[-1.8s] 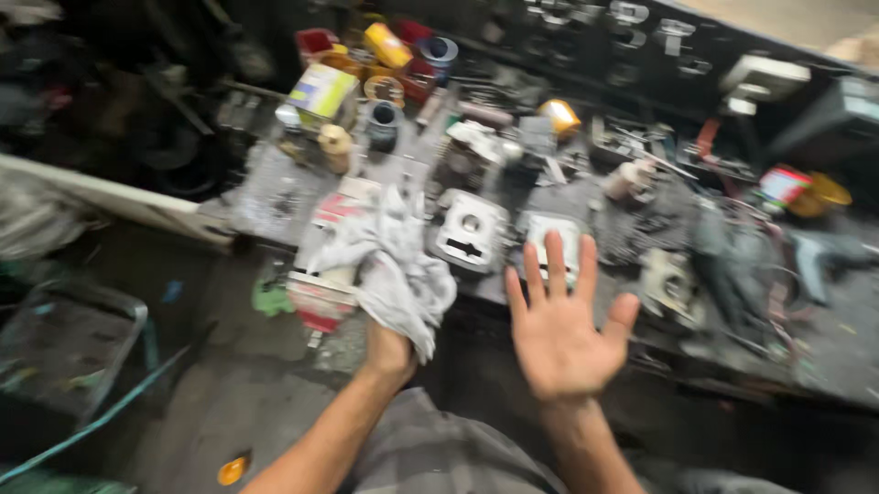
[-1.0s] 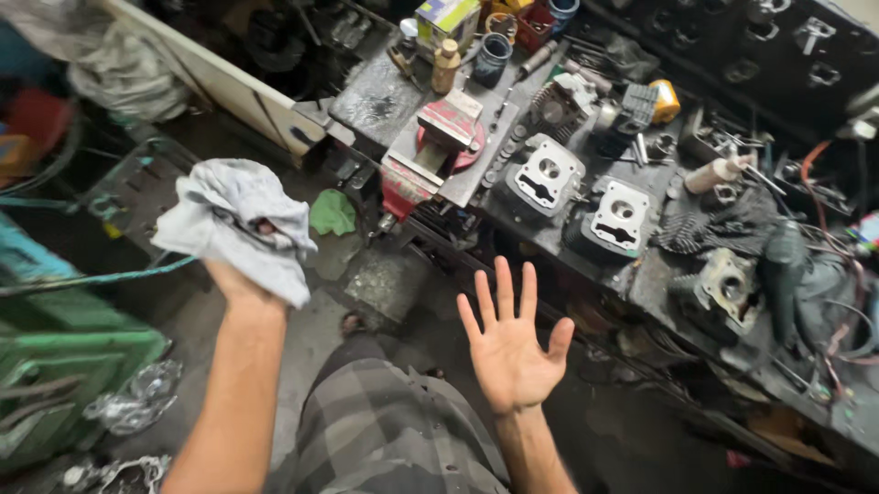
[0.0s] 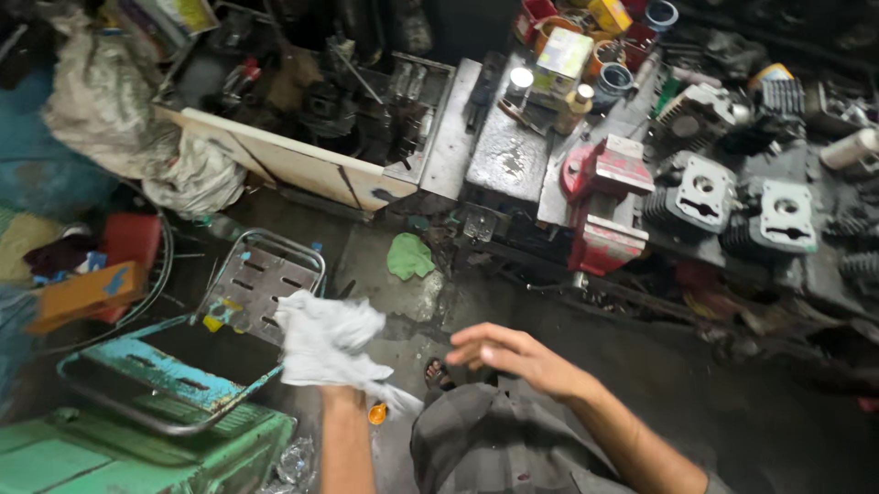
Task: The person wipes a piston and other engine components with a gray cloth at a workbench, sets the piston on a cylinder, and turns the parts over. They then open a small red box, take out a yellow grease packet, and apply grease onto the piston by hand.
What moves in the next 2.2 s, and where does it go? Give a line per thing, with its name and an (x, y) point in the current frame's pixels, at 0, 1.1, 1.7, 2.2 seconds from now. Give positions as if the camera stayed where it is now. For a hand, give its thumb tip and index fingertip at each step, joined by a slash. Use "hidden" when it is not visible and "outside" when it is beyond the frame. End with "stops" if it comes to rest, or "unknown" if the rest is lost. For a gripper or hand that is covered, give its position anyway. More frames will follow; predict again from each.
gray cloth: (330, 343) (455, 301) outside outside
left hand: (332, 309)/(345, 309) (518, 337)/(521, 322) outside outside
right hand: (485, 353)/(457, 344) (510, 390)/(494, 355) outside outside

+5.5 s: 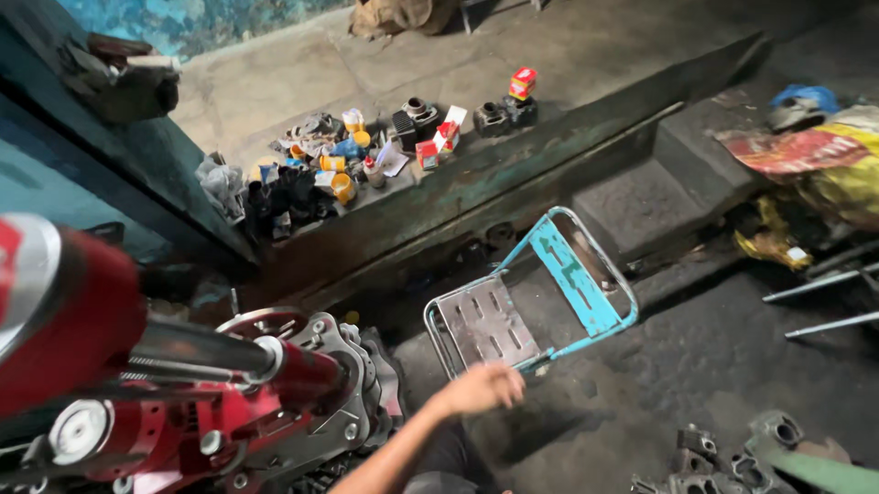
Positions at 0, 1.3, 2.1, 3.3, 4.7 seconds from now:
gray cloth: hidden (439, 190) (477, 358) outside outside
open yellow plastic container: (342, 187) (330, 165) (381, 345) outside hidden
small red cardboard box: (427, 155) (376, 85) (406, 297) outside hidden
left hand: (509, 384)/(515, 384) (347, 211)/(341, 209) (412, 367)/(400, 382) outside unknown

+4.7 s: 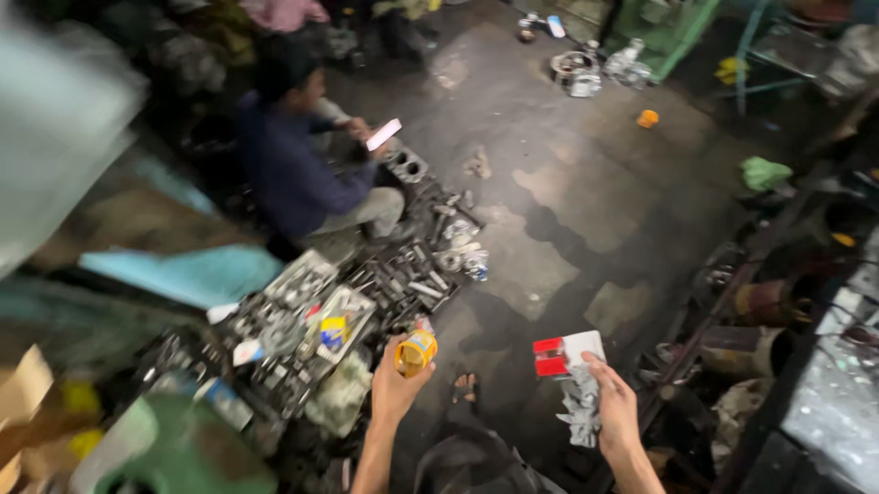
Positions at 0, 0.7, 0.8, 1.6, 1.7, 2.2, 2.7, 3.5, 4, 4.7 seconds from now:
gray cloth: (580, 405) (668, 284) (676, 270) (734, 140) (736, 132) (775, 137) (841, 189) outside outside outside
open yellow plastic container: (415, 351) (633, 171) (646, 161) (729, 42) (743, 41) (787, 65) outside outside stops
small red cardboard box: (566, 354) (682, 241) (686, 229) (741, 109) (748, 102) (814, 123) (875, 174) outside outside outside
left hand: (433, 365)/(404, 334) (639, 193)/(633, 148) (651, 183)/(647, 138) (737, 53)/(732, 21) (743, 48)/(744, 20) (792, 66)/(799, 47) outside outside outside outside
right hand: (596, 367)/(584, 356) (704, 256)/(692, 251) (715, 244)/(702, 241) (763, 113)/(751, 116) (768, 106)/(757, 109) (817, 123)/(816, 128) outside outside outside outside

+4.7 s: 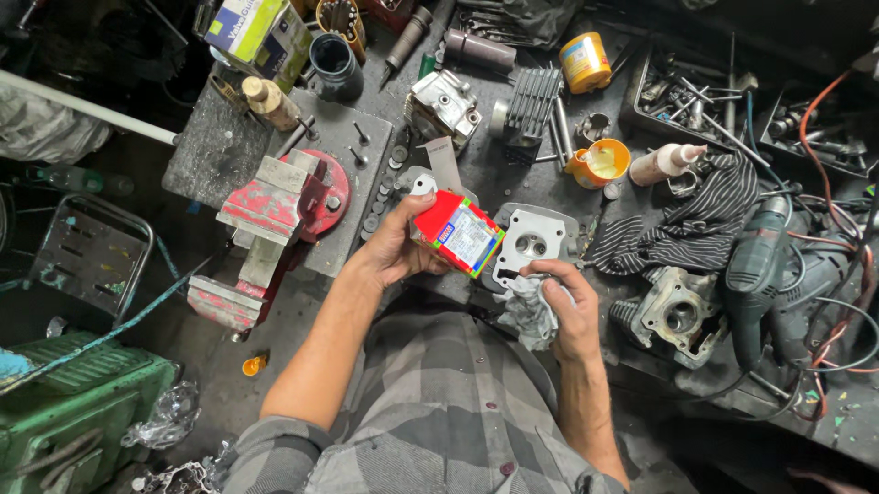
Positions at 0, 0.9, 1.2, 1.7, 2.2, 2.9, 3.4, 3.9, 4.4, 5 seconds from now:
gray cloth: (529, 312) (549, 312) (562, 320) (570, 338) (537, 315) (444, 280) (704, 98) (713, 48) stops
small red cardboard box: (459, 232) (422, 141) (376, 47) (398, 69) stops
pale yellow grease packet: (604, 161) (604, 161) (604, 161) (604, 161) (604, 161) (604, 161) (604, 161) (602, 173) (599, 186) (460, 261)
left hand: (428, 196)/(464, 212) (399, 103)/(412, 105) (393, 27)/(384, 21) (416, 36)/(400, 1) (498, 280)/(521, 278) (431, 237)/(457, 221) (495, 317)/(505, 300) (441, 298)/(450, 280) (470, 272)/(477, 233) (471, 240)/(477, 238)
right hand: (545, 285)/(534, 268) (582, 285)/(569, 271) (598, 296)/(587, 283) (612, 313)/(599, 302) (567, 319)/(577, 259) (512, 309)/(499, 252) (772, 68)/(786, 50) (586, 145)/(610, 148) (609, 176)/(610, 172) (587, 159)/(594, 162)

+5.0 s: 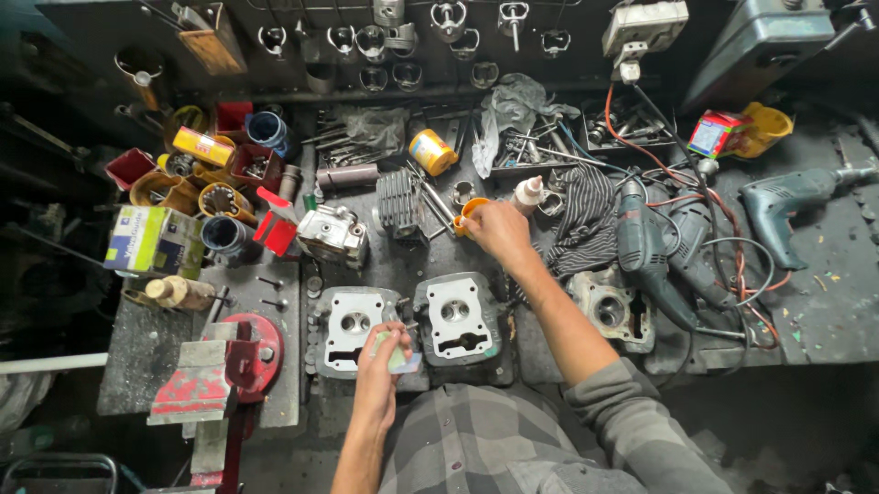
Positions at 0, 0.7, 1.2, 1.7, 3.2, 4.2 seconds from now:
pale yellow grease packet: (397, 355) (424, 301) (467, 238) (465, 230) (465, 231) (411, 241)
shiny gold foil packet: hidden hidden hidden hidden (492, 204) (462, 233)
left hand: (395, 333)/(401, 328) (446, 296)/(444, 291) (480, 245)/(455, 203) (484, 235)/(464, 205) (491, 236)/(465, 198) (442, 228)/(447, 232)
right hand: (465, 221)/(473, 221) (472, 217)/(479, 215) (471, 217)/(476, 216) (474, 218)/(479, 220) (505, 203)/(515, 202) (531, 256)/(541, 262)

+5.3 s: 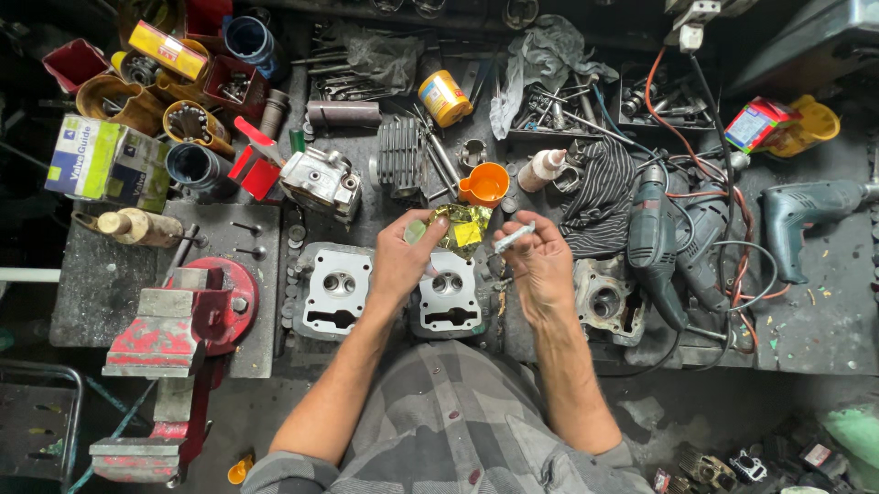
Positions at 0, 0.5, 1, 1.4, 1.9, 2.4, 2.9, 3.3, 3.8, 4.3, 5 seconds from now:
pale yellow grease packet: (415, 232) (419, 234) (418, 234) (425, 236) (457, 257) (471, 278) (462, 269) (466, 262) (460, 257) (451, 258) (460, 256)
shiny gold foil packet: (464, 228) (467, 226) (467, 228) (474, 231) (493, 233) (481, 252) (473, 252) (474, 242) (475, 244) (451, 283) (462, 284)
small clear plastic sachet: (515, 237) (506, 237) (534, 245) (513, 245) (502, 236) (471, 301) (459, 297) (467, 285) hidden hidden hidden
left hand: (444, 221)/(448, 222) (446, 222)/(447, 219) (448, 223)/(450, 222) (454, 227)/(457, 225) (475, 253)/(476, 236) (464, 258)/(485, 241) (460, 251)/(454, 218) (436, 282)/(471, 250) (450, 262)/(442, 260) (453, 259)/(442, 243) (447, 255)/(453, 246)
right hand: (524, 236)/(522, 215) (521, 249)/(521, 238) (552, 230)/(539, 223) (512, 248)/(508, 230) (499, 251)/(499, 234) (478, 265)/(481, 240) (467, 272)/(471, 248) (480, 264)/(481, 243) (473, 266)/(470, 247) (478, 262)/(470, 238) (469, 270)/(473, 262)

